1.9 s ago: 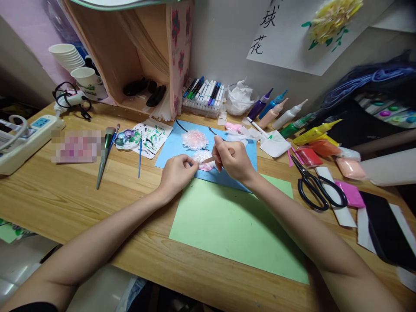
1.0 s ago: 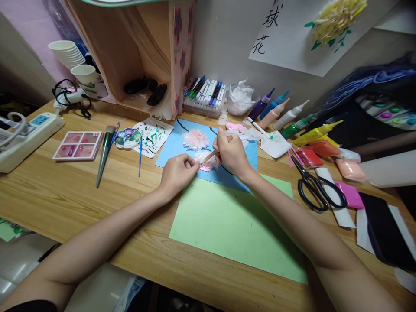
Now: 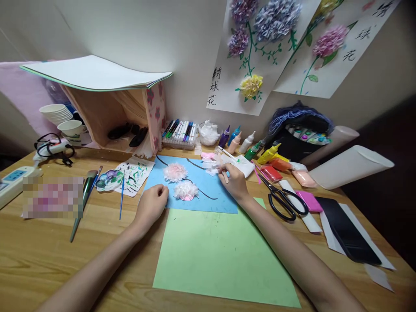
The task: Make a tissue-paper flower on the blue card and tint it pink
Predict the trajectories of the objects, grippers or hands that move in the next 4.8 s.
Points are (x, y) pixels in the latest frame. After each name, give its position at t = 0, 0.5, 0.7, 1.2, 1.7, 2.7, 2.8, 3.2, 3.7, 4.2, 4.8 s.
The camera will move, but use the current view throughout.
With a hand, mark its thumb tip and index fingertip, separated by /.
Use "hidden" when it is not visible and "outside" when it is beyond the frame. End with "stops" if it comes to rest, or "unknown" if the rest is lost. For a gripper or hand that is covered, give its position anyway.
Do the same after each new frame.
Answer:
tan sculpting stick: (220, 163) (223, 163) (222, 166) (203, 182) (206, 183) (194, 207) (193, 206) (187, 194) (183, 200) (179, 208) (183, 205)
small white tissue square: (214, 169) (216, 169) (212, 175) (193, 192) (185, 209) (182, 202) stops
left hand: (167, 187)/(165, 200) (166, 187)/(164, 200) (166, 185)/(164, 198) (187, 200)/(188, 192) (185, 205)/(182, 210) (179, 196)/(178, 200) (179, 196)/(177, 200) stops
right hand: (221, 173)/(219, 174) (221, 173)/(222, 173) (219, 174)/(221, 174) (205, 194)/(208, 193) (208, 193)/(208, 194) (205, 211)/(204, 222) (204, 210)/(203, 221) (189, 172)/(194, 198) (186, 188)/(196, 207) (181, 209)/(193, 220) (187, 199)/(197, 215)

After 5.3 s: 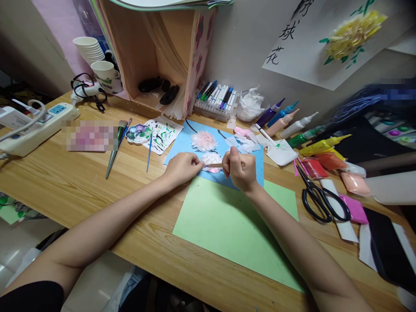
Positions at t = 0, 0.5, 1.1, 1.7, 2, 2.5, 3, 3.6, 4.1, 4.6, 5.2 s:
tan sculpting stick: (220, 165) (209, 158) (215, 168) (217, 159) (211, 155) (239, 144) (244, 146) (238, 168) (223, 170) (220, 163) (222, 162)
small white tissue square: hidden hidden hidden hidden hidden (232, 153) (224, 159) (211, 172) (208, 171) (207, 167) (207, 166)
left hand: (204, 163)/(200, 170) (205, 164)/(199, 171) (204, 163)/(199, 170) (205, 163)/(199, 170) (204, 163)/(199, 171) (199, 161)/(197, 170) (214, 158)/(209, 159) (208, 170)/(204, 175) (206, 166)/(201, 170) (197, 164)/(197, 170) (194, 163)/(194, 170)
right hand: (231, 147)/(229, 175) (208, 124)/(210, 151) (222, 154)/(225, 179) (221, 131)/(221, 161) (212, 123)/(215, 149) (239, 155)/(240, 153) (238, 152)/(246, 153) (248, 151)/(249, 180) (226, 164)/(233, 182) (223, 147)/(228, 171) (226, 140)/(230, 168)

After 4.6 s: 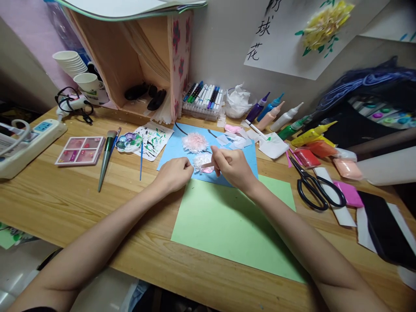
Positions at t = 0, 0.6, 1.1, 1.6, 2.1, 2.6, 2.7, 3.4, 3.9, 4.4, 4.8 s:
tan sculpting stick: (211, 165) (212, 163) (209, 157) (239, 138) (238, 148) (231, 152) (236, 150) (230, 159) (237, 169) (223, 179) (220, 177)
small white tissue square: hidden hidden hidden (223, 157) (223, 157) (223, 157) (224, 156) (216, 165) (205, 180) (205, 174) (202, 172)
left hand: (190, 167)/(191, 172) (187, 167)/(189, 173) (187, 167)/(189, 172) (187, 166)/(189, 172) (187, 165)/(188, 172) (187, 164)/(188, 169) (188, 163)/(188, 168) (210, 168)/(209, 163) (206, 177)/(200, 181) (202, 171)/(195, 176) (189, 162)/(188, 171)
right hand: (211, 148)/(220, 171) (212, 141)/(220, 168) (209, 132)/(214, 159) (234, 143)/(238, 151) (236, 156)/(234, 160) (231, 159)/(228, 161) (232, 160)/(230, 161) (225, 170)/(232, 170) (235, 168)/(227, 172) (237, 180)/(227, 190) (230, 178)/(223, 188)

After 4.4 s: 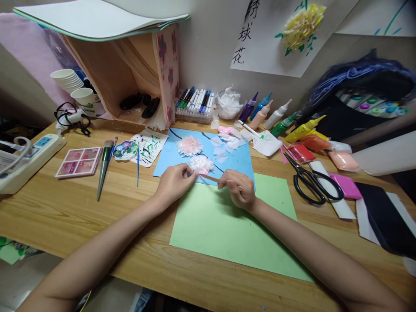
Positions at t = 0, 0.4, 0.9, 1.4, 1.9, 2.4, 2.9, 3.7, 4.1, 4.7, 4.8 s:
tan sculpting stick: (216, 180) (213, 179) (200, 165) (208, 167) (206, 162) (196, 160) (229, 151) (220, 162) (223, 174) (216, 172) (213, 169)
small white tissue square: (200, 177) (195, 176) (192, 171) (192, 172) (191, 172) (190, 170) hidden hidden hidden hidden hidden
small white tissue square: hidden hidden hidden hidden hidden hidden (220, 153) (208, 176) (202, 170) (200, 169) (200, 168)
left hand: (197, 174)/(191, 179) (184, 166)/(184, 175) (185, 168)/(185, 175) (185, 168)/(186, 175) (186, 168)/(186, 174) (186, 168)/(185, 175) (184, 168)/(183, 176) (205, 176)/(203, 177) (201, 170)/(196, 175) (189, 163)/(185, 172) (189, 164)/(186, 172)
right hand: (228, 180)/(221, 191) (222, 180)/(217, 189) (202, 148)/(204, 168) (215, 153)/(215, 174) (210, 143)/(210, 164) (191, 139)/(199, 159) (225, 158)/(226, 155) (215, 172)/(219, 172) (242, 173)/(231, 185) (221, 170)/(217, 182) (218, 165)/(216, 179)

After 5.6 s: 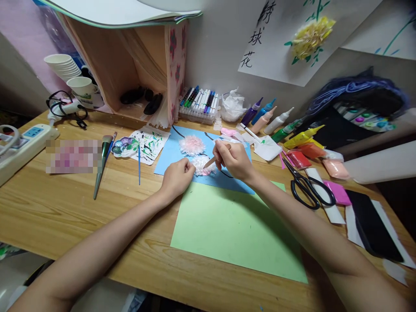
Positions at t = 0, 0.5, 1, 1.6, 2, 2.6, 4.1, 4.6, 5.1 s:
tan sculpting stick: (214, 159) (216, 151) (225, 148) (227, 159) (232, 173) (219, 169) (206, 157) (256, 139) (240, 142)
small white tissue square: hidden hidden (221, 152) (210, 170) (208, 173) (203, 169) (202, 169) hidden hidden
left hand: (192, 166)/(189, 173) (192, 166)/(189, 173) (190, 163)/(187, 173) (205, 174)/(202, 178) (203, 173)/(199, 179) (194, 166)/(191, 174) (191, 165)/(188, 173) stops
right hand: (216, 141)/(219, 162) (221, 128)/(223, 150) (225, 156)/(224, 158) (223, 171)/(221, 166) (236, 176)/(227, 175) (222, 169)/(216, 169) (204, 149)/(204, 158) (263, 128)/(247, 137) (239, 148)/(236, 150)

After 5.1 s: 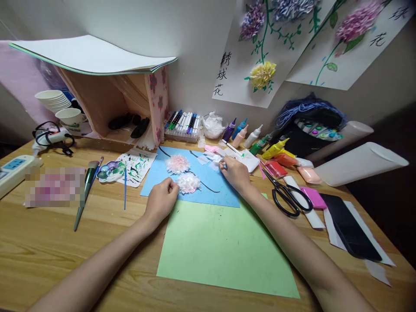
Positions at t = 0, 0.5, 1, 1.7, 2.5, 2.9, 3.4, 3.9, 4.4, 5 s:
tan sculpting stick: (222, 159) (219, 190) (226, 188) (214, 192) (202, 178) (192, 170) (216, 185) (206, 184) (213, 184) (214, 189)
small white tissue square: (218, 164) (205, 204) (197, 194) (194, 189) stops
left hand: (176, 184)/(173, 193) (200, 202)/(200, 195) (195, 192)/(191, 196) (182, 183)/(177, 194) (182, 184)/(180, 194) (182, 185)/(181, 195) (182, 185)/(180, 196) (182, 185)/(180, 196) (182, 185)/(179, 196) (196, 191)/(191, 189)
right hand: (222, 164)/(220, 165) (207, 197)/(209, 201) (227, 173)/(217, 189) (206, 187)/(206, 196) (193, 168)/(200, 185) (177, 161)/(191, 177) (212, 173)/(210, 189) (201, 175)/(203, 189) (212, 171)/(208, 188) (215, 179)/(209, 192)

